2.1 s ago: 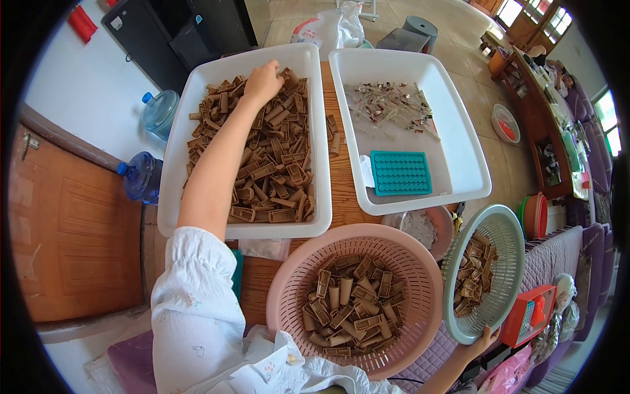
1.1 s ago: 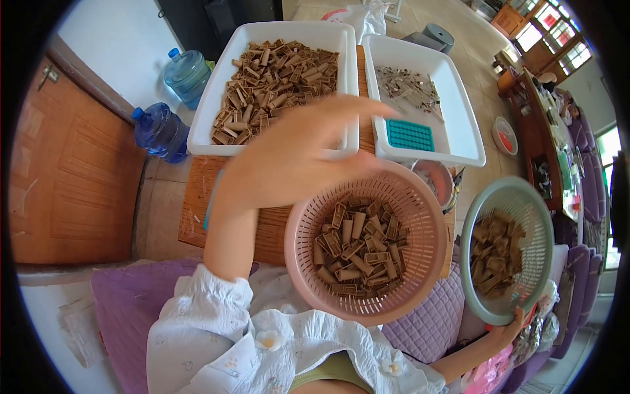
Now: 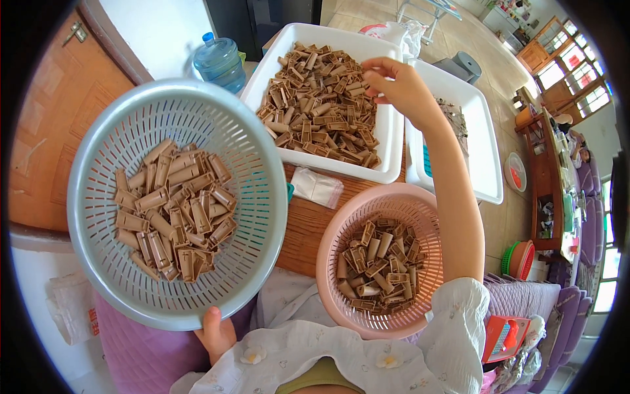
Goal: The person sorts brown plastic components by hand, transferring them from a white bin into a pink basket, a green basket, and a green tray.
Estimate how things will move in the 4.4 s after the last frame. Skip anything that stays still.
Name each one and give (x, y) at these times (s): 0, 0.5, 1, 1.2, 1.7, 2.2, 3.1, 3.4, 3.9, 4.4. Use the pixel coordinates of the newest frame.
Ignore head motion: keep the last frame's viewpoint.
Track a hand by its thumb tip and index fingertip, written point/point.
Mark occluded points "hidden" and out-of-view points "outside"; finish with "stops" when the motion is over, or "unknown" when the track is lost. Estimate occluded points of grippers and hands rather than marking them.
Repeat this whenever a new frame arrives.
pale green plastic basket: (177, 205) (196, 201) (195, 203) (194, 201) (196, 199) (197, 203) stops
bunch of brown plastic components: hidden (343, 131) (327, 111) (337, 104) (195, 156) hidden hidden hidden hidden hidden
bunch of brown plastic components: hidden hidden hidden hidden hidden (316, 95) (338, 87) (344, 110) (359, 88) (337, 101)
left hand: (211, 311)/(188, 282) (209, 297)/(195, 274) (210, 305)/(196, 280) (215, 311)/(197, 279) (213, 306)/(199, 276) (217, 308)/(201, 281) stops
right hand: (368, 77)/(364, 71) (350, 135)/(346, 124) (337, 113)/(328, 101) (342, 109)/(339, 102) (228, 130)/(220, 93) (326, 104)/(322, 101) (344, 94)/(342, 90) (350, 113)/(349, 112) (356, 88)/(357, 91) (334, 100)/(331, 96)

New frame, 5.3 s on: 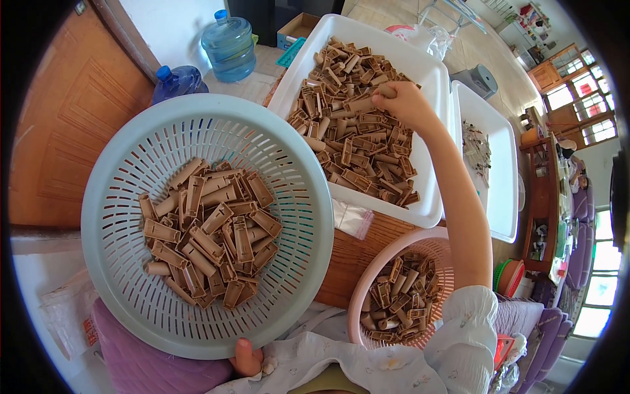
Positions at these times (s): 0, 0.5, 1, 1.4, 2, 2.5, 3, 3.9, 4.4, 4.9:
bunch of brown plastic components: (373, 98) (386, 94) (400, 121) (410, 121) (416, 120) (316, 114) (355, 89) hidden hidden hidden
bunch of brown plastic components: hidden hidden hidden hidden hidden hidden hidden (319, 100) (328, 90) (321, 103)
right hand: (373, 100)/(377, 99) (387, 92)/(390, 101) (396, 112)/(394, 117) (406, 113)/(404, 119) (411, 114)/(409, 116) (311, 125)/(316, 119) (353, 87)/(355, 86) (311, 108)/(321, 104) (323, 99)/(330, 95) (321, 108)/(322, 104)

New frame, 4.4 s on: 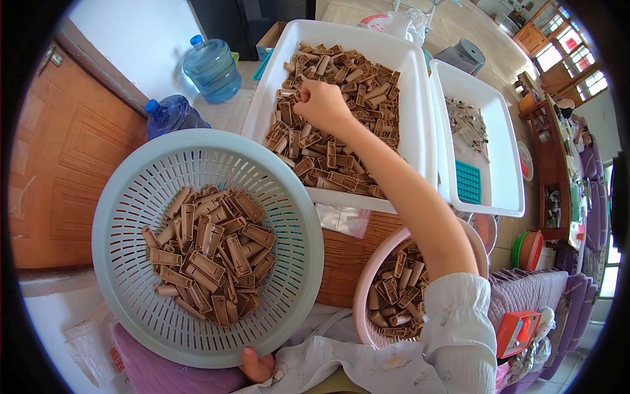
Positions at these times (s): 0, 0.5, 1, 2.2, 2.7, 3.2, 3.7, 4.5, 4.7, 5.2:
bunch of brown plastic components: (302, 98) (298, 112) (351, 69) (384, 85) (378, 91) (371, 97) (365, 103) (371, 84) (350, 93) (338, 104)
right hand: (299, 107)/(306, 101) (299, 116)/(300, 112) (359, 55)/(353, 55) (375, 73)/(377, 75) (402, 91)/(427, 88) (452, 90)/(478, 102) (371, 112)/(365, 98) (376, 90)/(369, 80) (356, 96)/(352, 89) (354, 111)/(346, 108)

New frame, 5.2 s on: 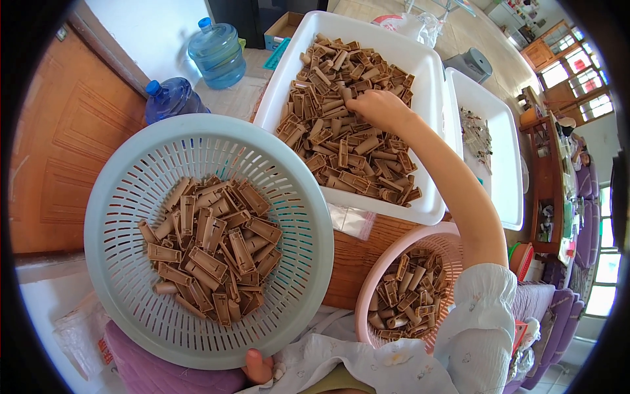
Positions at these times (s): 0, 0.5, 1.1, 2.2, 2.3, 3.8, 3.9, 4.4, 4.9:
bunch of brown plastic components: (350, 100) (437, 76) (533, 102) (520, 153) (519, 154) (538, 243) (542, 241) (306, 237) hidden
left hand: (252, 358)/(224, 324) (247, 346)/(221, 315) (242, 334)/(222, 300) (240, 338)/(223, 304) (240, 338)/(223, 304) (226, 327)/(210, 296) (226, 327)/(211, 296) (243, 337)/(222, 306) (249, 347)/(221, 317)
right hand: (366, 109)/(359, 106) (449, 75)/(454, 80) (525, 96)/(530, 82) (506, 156)/(509, 137) (505, 156)/(509, 137) (541, 228)/(540, 237) (544, 223)/(541, 231) (520, 205)/(350, 130) (363, 139)/(349, 126)

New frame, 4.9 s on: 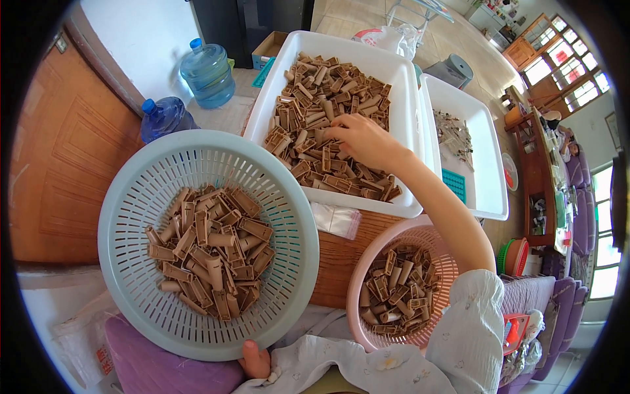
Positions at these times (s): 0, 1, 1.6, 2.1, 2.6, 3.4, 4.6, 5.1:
bunch of brown plastic components: (324, 135) (285, 110) (301, 87) (361, 81) (345, 103) (349, 88) (339, 84) (334, 91)
left hand: (247, 345)/(220, 319) (227, 369)/(215, 331) unknown
right hand: (344, 146)/(330, 135) (284, 119)/(287, 108) (302, 82)/(303, 82) (357, 75)/(359, 78) (338, 111)/(352, 101) (357, 95)/(351, 83) (336, 89)/(339, 84) (324, 101)/(336, 89)

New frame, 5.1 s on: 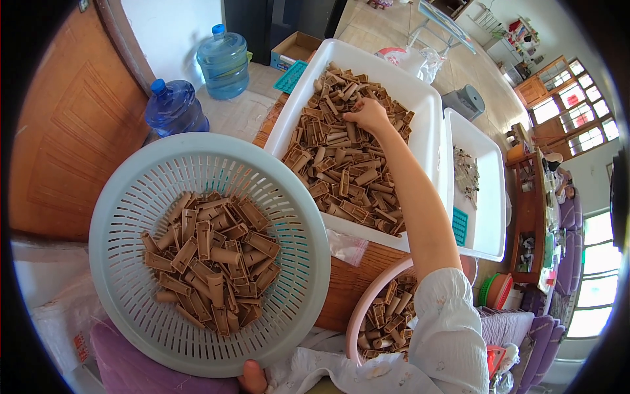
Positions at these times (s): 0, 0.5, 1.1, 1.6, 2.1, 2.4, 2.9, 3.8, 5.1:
bunch of brown plastic components: (355, 108) (353, 115) (396, 137) (429, 188) (432, 188) (433, 192) (435, 193) (429, 190) (430, 192)
right hand: (344, 117)/(358, 107) (343, 121)/(349, 113) (399, 141)/(392, 121) (426, 189)/(430, 185) (432, 188)/(437, 182) (435, 190)/(438, 188) (430, 184)/(430, 185) (425, 186)/(432, 186) (433, 189)/(434, 182)

